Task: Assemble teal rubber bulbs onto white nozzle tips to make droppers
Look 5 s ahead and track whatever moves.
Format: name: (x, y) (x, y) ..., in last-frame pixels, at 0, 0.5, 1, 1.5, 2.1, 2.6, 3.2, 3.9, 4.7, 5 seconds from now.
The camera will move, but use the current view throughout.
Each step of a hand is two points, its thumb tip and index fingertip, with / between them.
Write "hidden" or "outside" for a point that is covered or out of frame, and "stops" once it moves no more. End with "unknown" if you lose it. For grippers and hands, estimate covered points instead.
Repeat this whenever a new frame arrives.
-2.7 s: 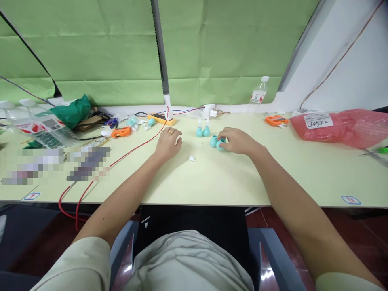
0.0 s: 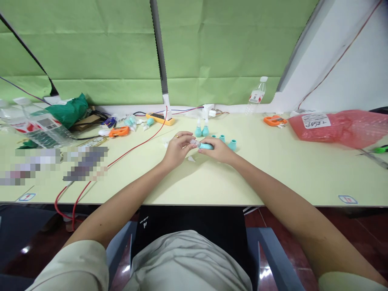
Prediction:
teal rubber bulb: (206, 146) (207, 145) (207, 147) (206, 147) (210, 156) (211, 155) (212, 143) (211, 144) (209, 151) (208, 152)
white nozzle connector: (195, 143) (192, 138) (198, 147) (199, 147) (201, 151) (201, 150) (208, 135) (207, 135) (201, 142) (200, 143)
left hand: (197, 146)/(196, 141) (193, 142)/(193, 137) (199, 149)/(198, 147) (200, 147)/(198, 146) (200, 150)/(204, 151) (201, 152)/(201, 151) (193, 148)/(199, 148) (192, 148)/(193, 153) (196, 143)/(195, 139) (196, 143)/(196, 140)
right hand: (199, 151)/(198, 148) (199, 149)/(198, 146) (201, 151)/(198, 148) (200, 150)/(199, 151) (203, 149)/(201, 158) (203, 148)/(205, 159) (208, 131)/(208, 138) (206, 134)/(207, 141) (203, 140)/(199, 144) (201, 141)/(200, 146)

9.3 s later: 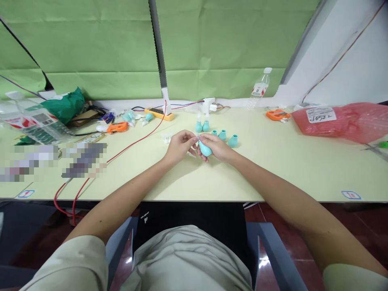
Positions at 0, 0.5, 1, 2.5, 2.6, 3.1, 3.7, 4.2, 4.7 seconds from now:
teal rubber bulb: (205, 150) (204, 149) (205, 147) (205, 150) (205, 149) (214, 145) (210, 149) (207, 151) (207, 146)
white nozzle connector: (199, 140) (200, 138) (200, 137) (198, 139) (198, 139) (208, 134) (202, 140) (199, 144) (198, 143)
translucent white nozzle tip: (192, 154) (192, 154) (192, 154) (192, 154) (192, 154) (192, 154) (187, 135) (193, 137) (194, 142)
left hand: (201, 138)/(196, 140) (200, 137)/(196, 142) (200, 138)/(198, 143) (200, 137)/(196, 146) (200, 137)/(194, 146) (192, 158)/(198, 157) (189, 134)/(189, 130) (195, 138)/(195, 137) (198, 143)/(196, 142)
right hand: (198, 138)/(199, 144) (199, 140)/(197, 140) (200, 137)/(197, 137) (199, 139)/(195, 142) (199, 139)/(196, 142) (209, 134)/(205, 136) (202, 138)/(201, 141) (197, 143)/(197, 147) (201, 145)/(198, 149)

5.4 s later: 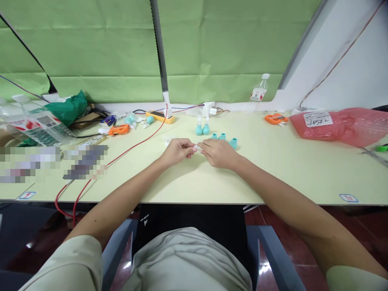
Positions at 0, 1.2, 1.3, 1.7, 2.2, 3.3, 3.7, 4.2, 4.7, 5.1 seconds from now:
teal rubber bulb: (205, 149) (203, 152) (201, 150) (207, 146) (194, 126) (191, 130) stops
translucent white nozzle tip: (196, 148) (193, 142) (192, 143) (196, 144) (187, 117) (192, 120) stops
left hand: (199, 150)/(194, 153) (193, 134)/(189, 140) (193, 135)/(188, 140) (196, 140)/(191, 141) (185, 114)/(185, 115) (189, 118)/(192, 119) (187, 119)/(194, 114) (168, 136)/(173, 133) (174, 141)/(179, 140) (171, 141)/(179, 140)
right hand: (203, 151)/(199, 148) (197, 143)/(191, 144) (196, 148)/(192, 143) (200, 149)/(202, 150) (224, 122)/(219, 124) (221, 128)/(216, 130) (221, 128)/(217, 130) (217, 135)/(213, 130) (216, 139)/(210, 135) (216, 139)/(209, 137)

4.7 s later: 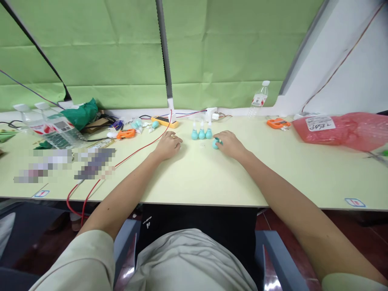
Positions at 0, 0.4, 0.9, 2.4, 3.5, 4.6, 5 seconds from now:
teal rubber bulb: (216, 144) (215, 144) (215, 144) (209, 148) (212, 153) (211, 152) (214, 155)
white nozzle connector: (180, 146) (179, 146) (179, 147) (197, 145) (204, 153) stops
left hand: (178, 145)/(183, 143) (175, 144)/(183, 143) (176, 143)/(182, 141) (197, 147)/(200, 144) (206, 155)/(205, 154) (205, 152)/(200, 153) (200, 154)/(203, 159)
right hand: (219, 143)/(213, 139) (218, 143)/(212, 140) (218, 143)/(211, 140) (204, 151)/(202, 148) (204, 160)/(208, 161) (203, 158)/(205, 159) (205, 161)/(211, 161)

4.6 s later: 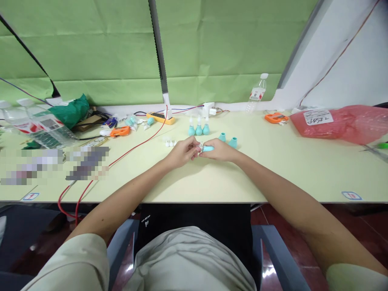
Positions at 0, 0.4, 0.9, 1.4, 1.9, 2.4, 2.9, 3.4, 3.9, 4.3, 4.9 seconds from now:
teal rubber bulb: (208, 149) (210, 152) (212, 147) (211, 139) (211, 139) (210, 140) (209, 143) stops
white nozzle connector: (201, 148) (202, 150) (205, 139) (212, 130) (212, 130) (211, 132) (209, 134) (206, 135) (205, 135) stops
left hand: (201, 149)/(197, 150) (197, 151)/(200, 156) (197, 146)/(199, 136) (194, 147)/(199, 145) (196, 144)/(198, 148) (196, 143)/(198, 146) (194, 139)/(195, 138) (201, 135)/(201, 135) (203, 135)/(201, 135) (202, 138)/(202, 138) (200, 138)/(200, 139)
right hand: (200, 155)/(202, 156) (202, 159)/(209, 158) (205, 140)/(206, 147) (208, 132)/(209, 133) (207, 133)/(209, 134) (205, 135)/(207, 135) (204, 138)/(206, 136) (202, 142)/(203, 139) (202, 142)/(203, 140) (201, 143)/(202, 141) (200, 146)/(202, 142)

